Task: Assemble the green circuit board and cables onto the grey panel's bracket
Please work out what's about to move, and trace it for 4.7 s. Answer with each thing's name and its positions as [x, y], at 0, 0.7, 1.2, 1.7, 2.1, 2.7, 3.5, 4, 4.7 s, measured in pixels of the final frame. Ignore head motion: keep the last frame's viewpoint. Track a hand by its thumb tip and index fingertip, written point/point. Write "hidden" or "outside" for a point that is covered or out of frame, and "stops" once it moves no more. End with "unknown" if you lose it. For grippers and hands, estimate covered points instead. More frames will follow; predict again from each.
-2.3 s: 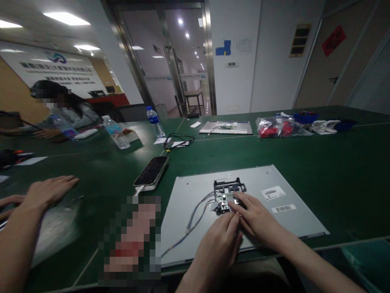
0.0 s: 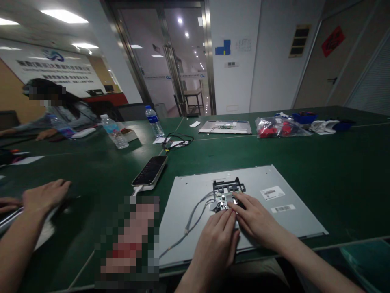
left hand: [236, 233]/[239, 215] [236, 234]/[241, 220] [236, 235]/[239, 223] [236, 236]/[240, 221] [236, 234]/[240, 230] [237, 233]/[237, 239] [237, 234]/[241, 223] [237, 233]/[241, 231] [233, 232]/[239, 227]

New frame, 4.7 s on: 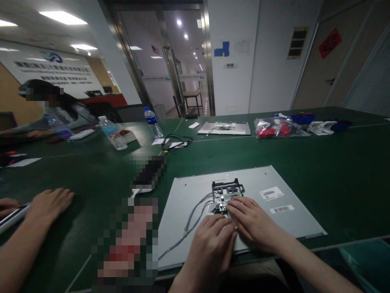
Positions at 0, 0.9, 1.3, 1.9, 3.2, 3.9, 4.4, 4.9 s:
left hand: [232, 233]/[238, 228] [215, 223]/[217, 208] [214, 223]/[217, 207] [213, 222]/[218, 206] [235, 242]/[243, 230] [236, 237]/[241, 227] [236, 239]/[240, 228] [237, 239]/[240, 239]

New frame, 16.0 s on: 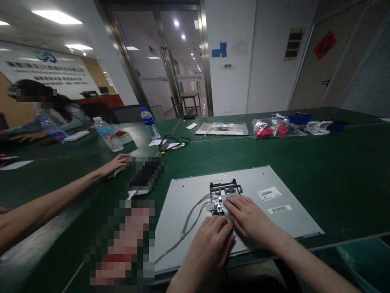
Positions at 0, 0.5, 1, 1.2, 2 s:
left hand: [231, 237]/[234, 234] [232, 237]/[237, 228] [232, 238]/[236, 225] [233, 237]/[236, 227] [232, 236]/[233, 239]

